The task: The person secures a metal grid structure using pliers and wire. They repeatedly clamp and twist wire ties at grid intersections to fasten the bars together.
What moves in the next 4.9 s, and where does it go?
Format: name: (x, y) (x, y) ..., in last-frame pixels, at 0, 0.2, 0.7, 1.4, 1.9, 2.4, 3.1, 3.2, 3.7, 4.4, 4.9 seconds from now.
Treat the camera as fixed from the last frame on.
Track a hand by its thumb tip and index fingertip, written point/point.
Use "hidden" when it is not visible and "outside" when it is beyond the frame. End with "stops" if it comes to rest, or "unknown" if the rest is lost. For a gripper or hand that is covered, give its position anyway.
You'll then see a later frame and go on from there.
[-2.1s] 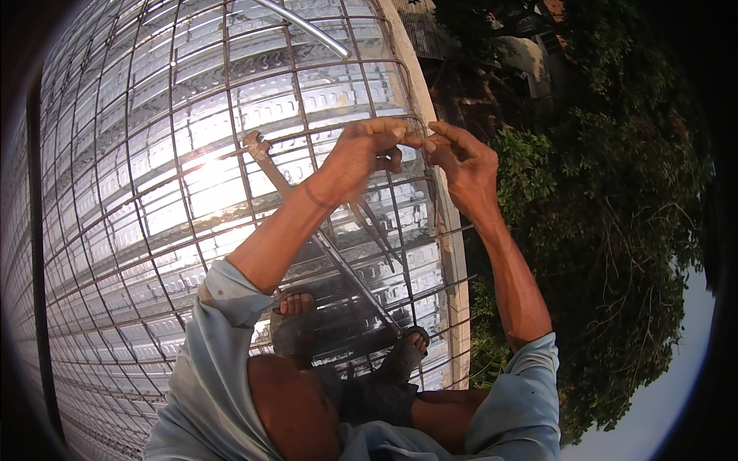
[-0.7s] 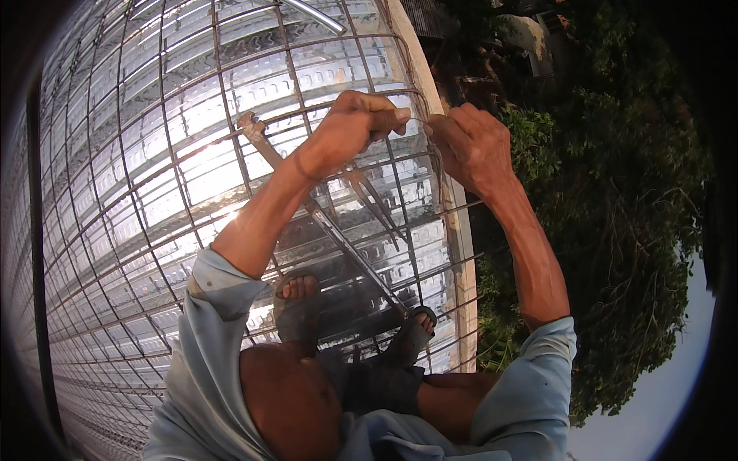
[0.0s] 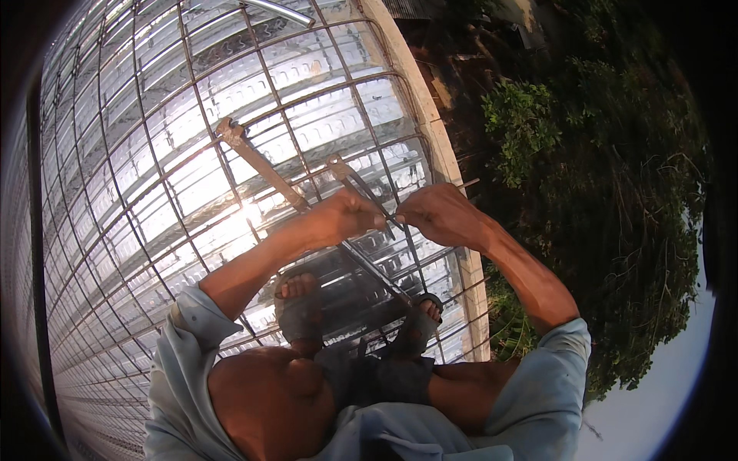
rebar bending bar with chrome pipe handle: (263, 5) (263, 5) (263, 5) (263, 5) (263, 5) (263, 5) outside outside outside (600, 295) (572, 284)
short piece of tie wire: (390, 217) (374, 188) (337, 126) (366, 156) (288, 128) hidden hidden hidden hidden hidden hidden
left hand: (383, 214)/(379, 225) (372, 189)/(372, 196) (326, 141)/(337, 150) (356, 147)/(368, 152) (283, 126)/(291, 132) (204, 94)/(187, 73) (237, 3)/(247, 10) outside (238, 84)/(233, 90) (385, 236)/(362, 223) (431, 225)/(409, 199)
right hand: (400, 214)/(404, 216) (410, 171)/(409, 165) (391, 158)/(393, 163) (369, 165)/(363, 174) (338, 170)/(338, 160) (376, 200)/(378, 194) (518, 277)/(520, 263) (517, 300)/(519, 292) (526, 289)/(529, 277) (559, 232)/(560, 208) (528, 251)/(532, 242)

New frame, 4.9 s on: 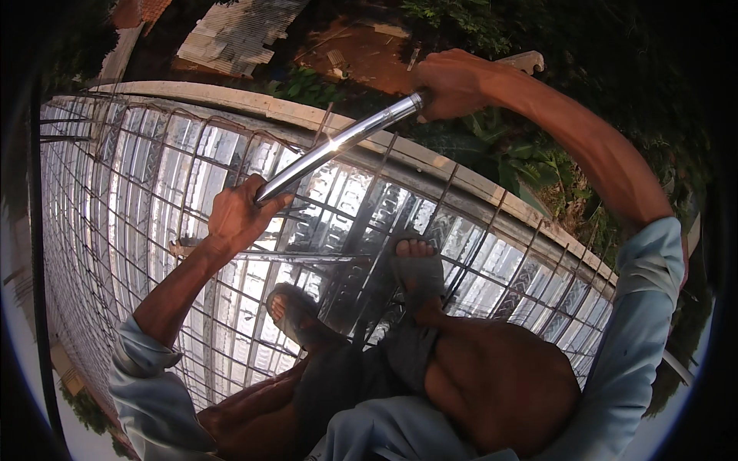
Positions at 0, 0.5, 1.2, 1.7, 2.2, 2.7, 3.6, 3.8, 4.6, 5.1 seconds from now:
rebar bending bar with chrome pipe handle: (406, 107) (353, 120) (153, 231) (180, 321) (179, 314) (147, 301) hidden hidden hidden hidden
bunch of long thin wire strands: hidden hidden hidden hidden hidden hidden (477, 383) (477, 383) (441, 339) (593, 358)
left hand: (287, 198)/(260, 196) (228, 168)/(215, 158) (189, 275)/(191, 292) (205, 346)/(218, 365) (218, 331)/(222, 327) (220, 364)/(224, 361) (232, 303)/(224, 287) (307, 300)/(319, 280) (421, 319)/(418, 312) (538, 288)/(528, 285)
right hand: (428, 112)/(431, 98) (381, 127)/(381, 117) (307, 145)/(305, 125) (352, 161)/(363, 149) (402, 175)/(404, 154) (610, 315)/(619, 293) (517, 317)/(517, 314) (465, 352)/(469, 347) (445, 355)/(450, 354) (447, 362)/(454, 362)

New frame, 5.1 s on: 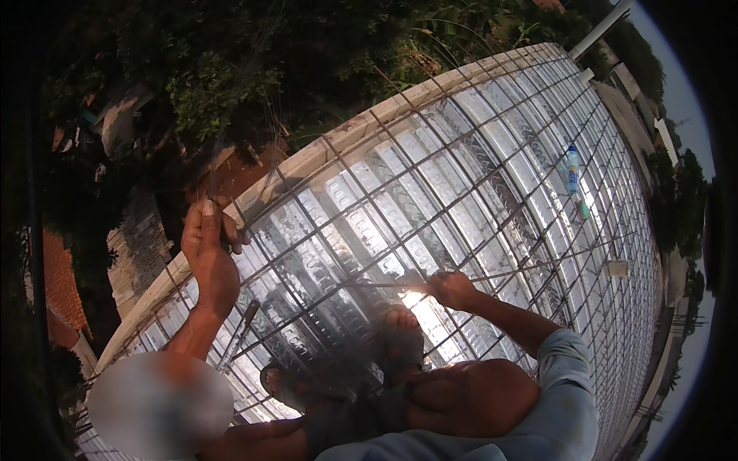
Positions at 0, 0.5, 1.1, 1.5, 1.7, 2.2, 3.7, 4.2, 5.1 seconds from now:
bunch of long thin wire strands: (217, 161) (244, 116) (228, 175) (228, 180) (224, 181) (232, 177) (208, 184) (74, 248) (427, 294)
left hand: (205, 202)/(226, 204) (229, 195)/(251, 195) (253, 198)/(265, 192) (251, 200)/(264, 194) (249, 202)/(262, 195) (260, 209)/(270, 199) (187, 159)/(195, 151) (67, 238)/(67, 231) (428, 312)/(429, 286)
right hand: (427, 292)/(434, 285) (350, 215)/(355, 207) (277, 217)/(290, 228) (281, 210)/(287, 221) (283, 213)/(284, 221) (284, 224)/(289, 229) (304, 226)/(310, 226) (553, 116)/(547, 126) (457, 71)/(460, 71)

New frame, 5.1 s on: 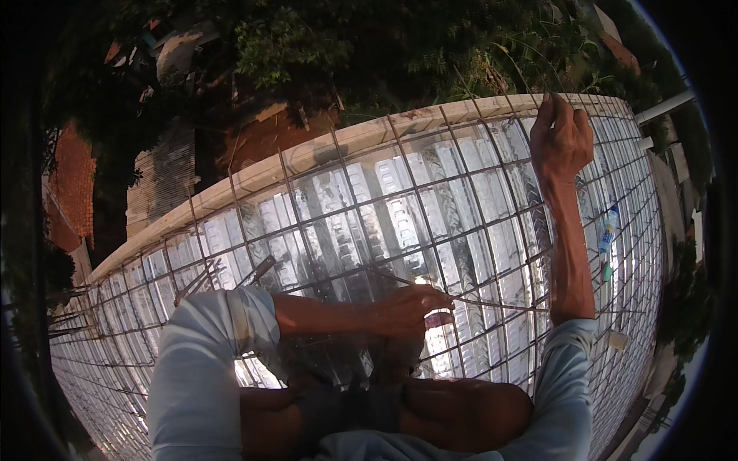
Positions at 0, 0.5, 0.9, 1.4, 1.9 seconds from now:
bunch of long thin wire strands: (447, 302) (339, 211) (239, 216) (315, 187) (371, 170)
left hand: (444, 321)/(452, 295) (327, 185)/(333, 190) (227, 196)/(232, 198) (314, 166)/(319, 164) (376, 151)/(387, 155)
right hand: (546, 96)/(550, 97) (393, 259)/(389, 251) (386, 307)/(369, 292) (400, 339)/(394, 329) (416, 121)/(405, 73)

